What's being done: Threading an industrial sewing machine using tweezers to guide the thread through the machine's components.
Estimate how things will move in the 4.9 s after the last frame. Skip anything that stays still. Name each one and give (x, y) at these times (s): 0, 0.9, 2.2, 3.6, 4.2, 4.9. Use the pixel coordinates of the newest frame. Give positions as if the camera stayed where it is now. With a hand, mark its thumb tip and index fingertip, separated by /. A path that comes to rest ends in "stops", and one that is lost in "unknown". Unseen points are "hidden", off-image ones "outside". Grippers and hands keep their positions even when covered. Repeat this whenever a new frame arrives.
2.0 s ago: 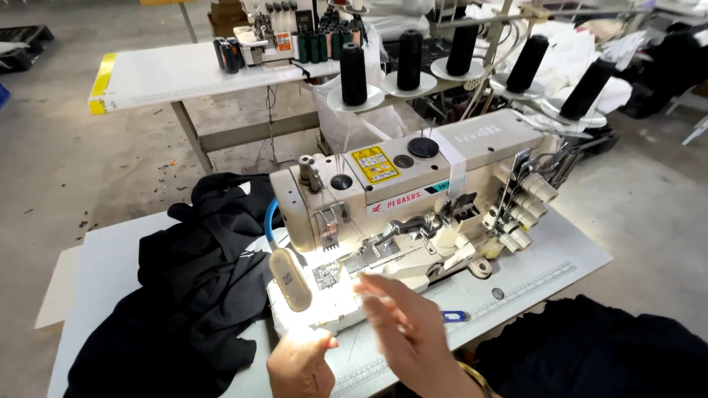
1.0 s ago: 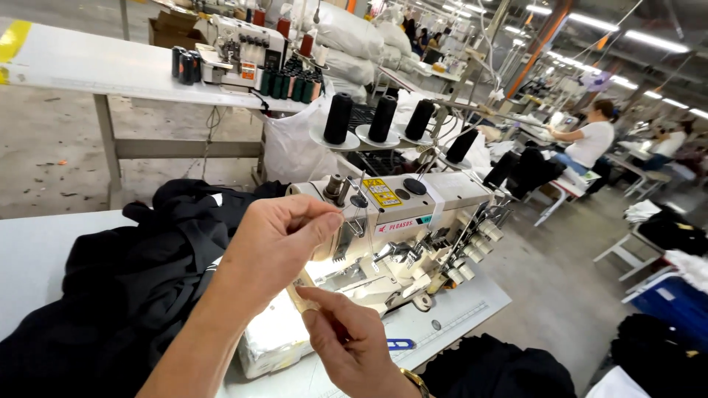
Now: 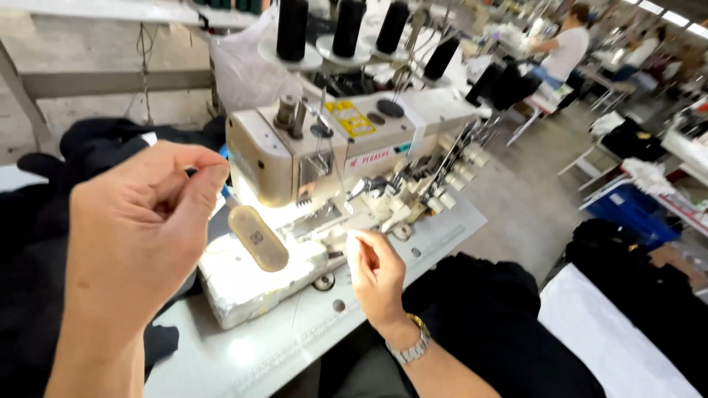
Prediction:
thin black sewing thread: (249, 175) (251, 211) (302, 225) (287, 329) (283, 311) (279, 288)
left hand: (218, 168)/(224, 183) (198, 216)/(218, 213) (261, 213)/(290, 161) (281, 370)/(284, 373) (282, 383)/(277, 355) (281, 306)/(281, 297)
right hand: (354, 244)/(349, 235) (348, 215)/(351, 218) (312, 243)/(300, 243) (311, 320)/(299, 303) (297, 361)/(284, 355) (383, 288)/(379, 271)

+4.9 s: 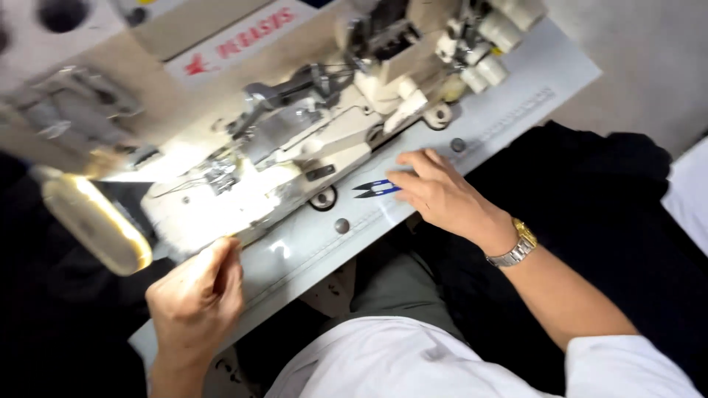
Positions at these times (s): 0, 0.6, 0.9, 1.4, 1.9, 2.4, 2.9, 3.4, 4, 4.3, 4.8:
blue thread snips: (382, 188) (386, 223) (271, 279) (261, 269) (237, 279) (326, 225) (420, 161) stops
thin black sewing thread: (230, 230) (220, 238) (222, 238) (217, 243) (191, 252) (197, 249) (228, 261) (216, 217) (221, 172) (211, 174) (224, 166)
left hand: (237, 249)/(231, 241) (226, 249)/(234, 253) (223, 252)/(228, 248) (213, 257)/(220, 256) (191, 268)/(196, 270) (200, 260)/(204, 257) (229, 276)/(233, 271) (200, 223)/(172, 204) (190, 198)/(185, 204) (217, 181)/(215, 184) (221, 172)/(212, 177)
right hand: (398, 198)/(391, 178) (396, 254)/(380, 223) (263, 250)/(261, 295) (248, 238)/(252, 282) (220, 248)/(229, 292) (312, 238)/(336, 250) (349, 244)/(330, 243) (242, 236)/(252, 242) (238, 172)/(233, 173) (218, 178)/(218, 192) (242, 161)/(240, 170)

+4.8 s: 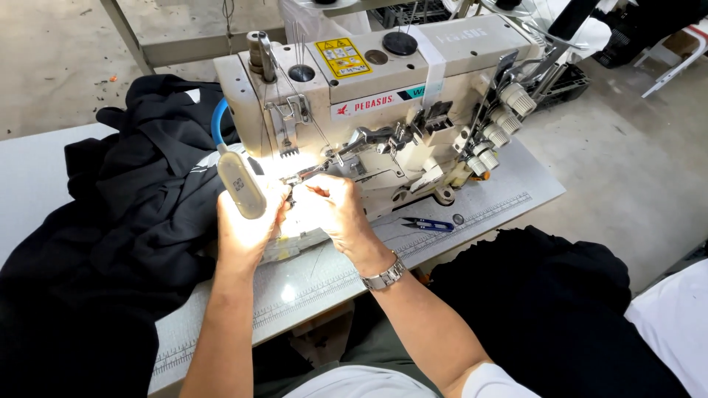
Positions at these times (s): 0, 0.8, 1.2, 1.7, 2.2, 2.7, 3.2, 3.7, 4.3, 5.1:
left hand: (292, 191)/(284, 194) (288, 196)/(286, 197) (289, 197)/(285, 199) (285, 210)/(278, 193) (290, 214)/(279, 193) (281, 215)/(279, 201) (291, 202)/(286, 195) (287, 210)/(276, 196) (286, 207)/(278, 207) (280, 223)/(275, 209)
right hand: (304, 190)/(302, 195) (302, 188)/(299, 190) (300, 191)/(298, 194) (302, 191)/(298, 191) (303, 193)/(298, 192) (292, 187)/(290, 191) (287, 189)/(288, 191) (279, 189)/(283, 195) (288, 200)/(283, 197) (301, 192)/(301, 195)

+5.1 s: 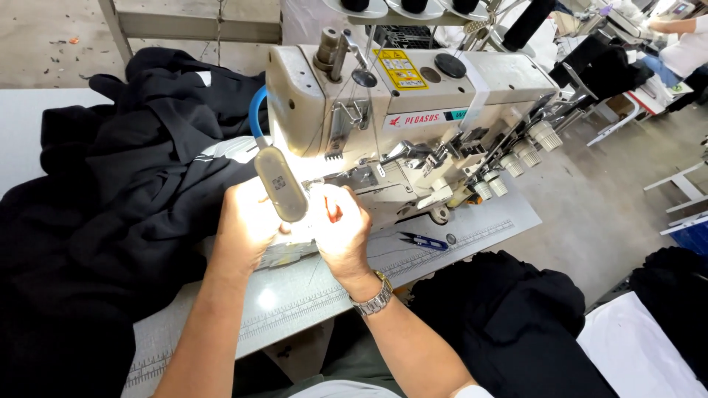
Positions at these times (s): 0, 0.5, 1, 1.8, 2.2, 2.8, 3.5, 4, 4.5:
right hand: (318, 195)/(319, 198) (318, 195)/(320, 199) (319, 200)/(319, 202) (317, 203)/(312, 193) (311, 206)/(311, 205) (322, 207)/(325, 222) (317, 197)/(319, 204) (324, 204)/(321, 208) (323, 201)/(319, 202)

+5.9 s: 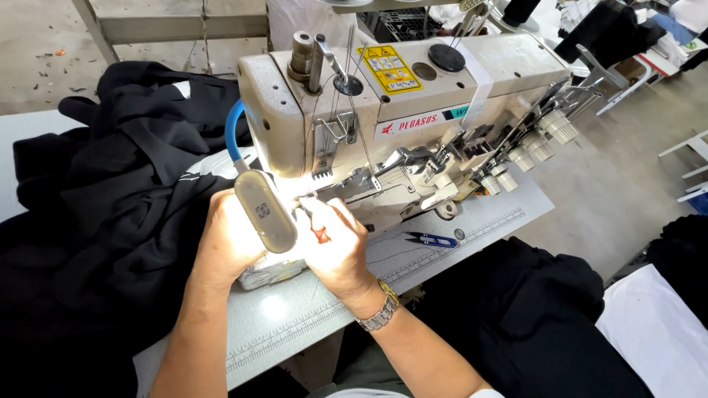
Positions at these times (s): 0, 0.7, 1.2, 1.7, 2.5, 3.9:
thin black sewing thread: (300, 202) (306, 204) (307, 231) (305, 196) (297, 206) (312, 208)
left hand: (281, 218)/(269, 219) (229, 178)/(235, 195) (248, 239)/(224, 243) (254, 241)/(239, 263) (268, 247)/(252, 273) (285, 220)/(285, 212)
right hand: (300, 211)/(302, 201) (313, 227)/(301, 222) (330, 252)/(327, 245) (327, 205)/(322, 196) (313, 210)/(315, 198) (341, 215)/(340, 216)

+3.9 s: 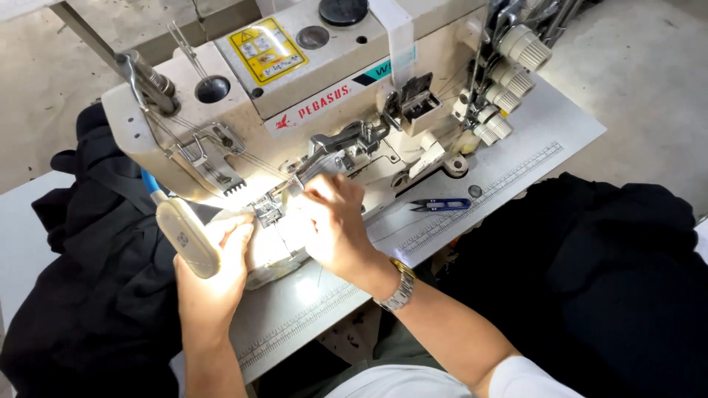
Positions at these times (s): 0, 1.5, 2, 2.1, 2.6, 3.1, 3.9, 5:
black garment with white print: (100, 276) (100, 276) (100, 276) (100, 276) (100, 276) (100, 276) (184, 266) (152, 259)

